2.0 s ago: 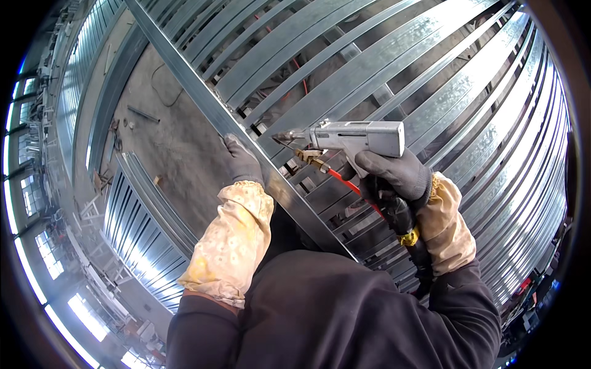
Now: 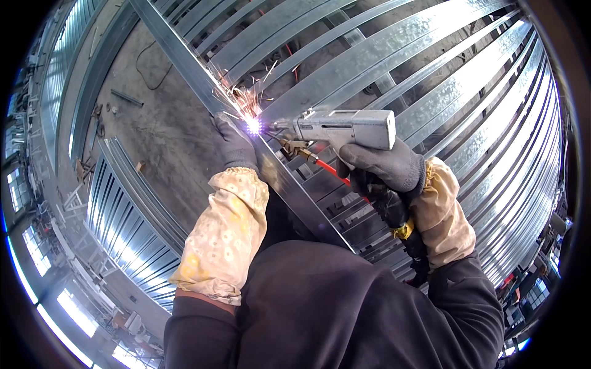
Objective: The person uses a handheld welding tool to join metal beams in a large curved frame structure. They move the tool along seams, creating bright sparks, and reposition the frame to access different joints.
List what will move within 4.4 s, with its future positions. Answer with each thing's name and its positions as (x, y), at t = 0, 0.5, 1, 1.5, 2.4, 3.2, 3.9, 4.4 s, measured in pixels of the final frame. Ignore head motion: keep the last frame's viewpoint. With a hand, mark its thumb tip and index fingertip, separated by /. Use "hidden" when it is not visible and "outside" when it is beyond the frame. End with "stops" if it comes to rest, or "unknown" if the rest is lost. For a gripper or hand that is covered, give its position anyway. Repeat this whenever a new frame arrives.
silver handheld laser welding gun: (347, 131) (350, 136) (353, 142) (355, 146) (361, 154) (366, 163) (376, 177) (373, 180)
left hand: (217, 115)/(216, 113) (216, 115)/(217, 112) (215, 116)/(217, 111) (214, 117)/(216, 112) (212, 116)/(227, 105) (216, 112)/(221, 109) (210, 111)/(211, 108) (209, 111)/(209, 107)
right hand: (344, 149)/(334, 142) (347, 157)/(339, 154) (350, 161)/(342, 159) (352, 169)/(344, 160) (357, 175)/(351, 176) (363, 184)/(356, 182) (378, 196)/(363, 188) (371, 200)/(362, 199)

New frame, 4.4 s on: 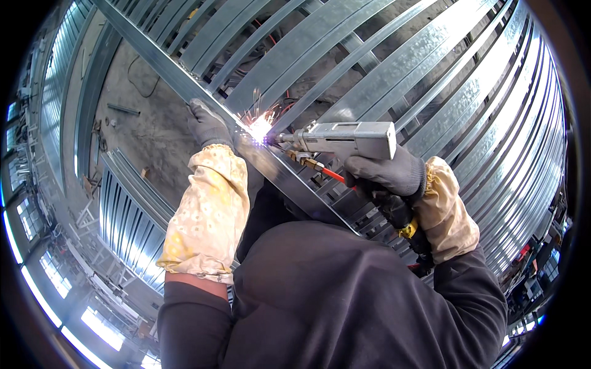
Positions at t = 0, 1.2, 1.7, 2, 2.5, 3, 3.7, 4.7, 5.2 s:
silver handheld laser welding gun: (349, 141) (355, 149) (358, 154) (380, 132) (265, 51) (268, 51) (264, 56) stops
left hand: (191, 102)/(193, 99) (191, 102)/(195, 98) (192, 100)/(196, 95) (196, 101)/(194, 96) (225, 118)/(233, 102) (231, 92)/(238, 83) (227, 90)/(235, 87) stops
right hand: (348, 162)/(342, 164) (353, 169)/(348, 171) (355, 175)/(349, 168) (386, 156)/(369, 128) (260, 62)/(266, 63) (249, 59)/(259, 56) (244, 66)/(252, 65) stops

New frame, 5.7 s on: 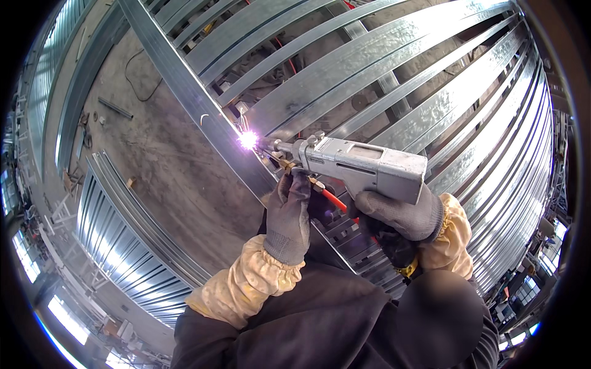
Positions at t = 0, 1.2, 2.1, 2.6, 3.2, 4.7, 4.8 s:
silver handheld laser welding gun: (361, 168) (364, 174) (363, 175) (362, 174) (361, 176) (364, 181) (364, 181)
right hand: (359, 200)/(351, 178) (363, 208)/(353, 177) (361, 213)/(348, 175) (358, 210)/(346, 174) (356, 215)/(345, 180) (362, 220)/(349, 184) (361, 221)/(348, 183)

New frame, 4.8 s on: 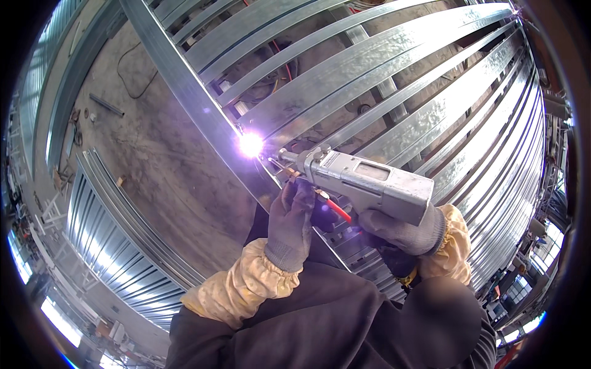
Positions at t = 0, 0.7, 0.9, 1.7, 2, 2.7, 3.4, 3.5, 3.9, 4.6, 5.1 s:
silver handheld laser welding gun: (366, 184) (363, 180) (365, 181) (368, 182) (369, 184) (370, 186) (373, 189) (374, 189) (375, 192) stops
left hand: (303, 185)/(314, 182) (305, 183)/(312, 179) (305, 183)/(313, 179) (317, 194)/(316, 184) (307, 185)/(319, 189) (309, 189)/(319, 187) (315, 197)/(320, 186) (317, 195)/(322, 184) (311, 195)/(321, 190) stops
right hand: (366, 223)/(351, 186) (364, 218)/(348, 180) (366, 217)/(350, 188) (368, 215)/(352, 184) (373, 218)/(358, 185) (371, 219)/(358, 188) (373, 222)/(362, 194) (373, 223)/(361, 194) (376, 224)/(363, 195) (376, 227)/(362, 196) (375, 234)/(359, 199)

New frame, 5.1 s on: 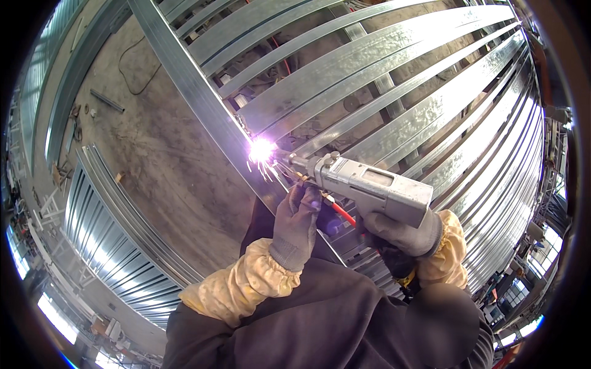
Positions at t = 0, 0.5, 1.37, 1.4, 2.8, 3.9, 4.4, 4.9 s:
silver handheld laser welding gun: (370, 189) (366, 194) (361, 151) (359, 150) (351, 164) (344, 163) (340, 164) (346, 169)
left hand: (308, 187)/(318, 185) (312, 189)/(321, 185) (296, 168)/(309, 162) (295, 167)/(306, 160) (293, 160)/(303, 157) (288, 158)/(300, 154) (283, 159)/(298, 157) (289, 161)/(305, 160)
right hand: (372, 225)/(355, 191) (365, 232)/(350, 192) (356, 184)/(344, 154) (355, 184)/(343, 153) (348, 203)/(334, 164) (341, 201)/(330, 160) (341, 198)/(323, 151) (344, 204)/(328, 155)

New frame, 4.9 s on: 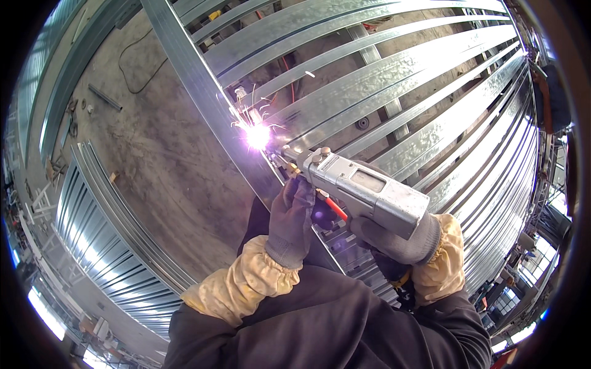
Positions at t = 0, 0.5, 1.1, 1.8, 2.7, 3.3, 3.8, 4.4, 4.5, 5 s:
silver handheld laser welding gun: (361, 192) (363, 193) (363, 196) (365, 200) (370, 202) stops
left hand: (306, 181)/(318, 179) (307, 184)/(319, 182) (310, 188)/(318, 182) (311, 189)/(321, 183) (311, 191)/(322, 187) (315, 195)/(324, 191) (314, 195)/(323, 193) (312, 192)/(320, 186) (312, 191)/(321, 185) (314, 196)/(324, 193)
right hand: (361, 226)/(348, 180) (363, 226)/(348, 189) (363, 236)/(349, 192) (363, 241)/(349, 198) (366, 242)/(353, 199) (368, 241)/(355, 194) (368, 241)/(356, 196) stops

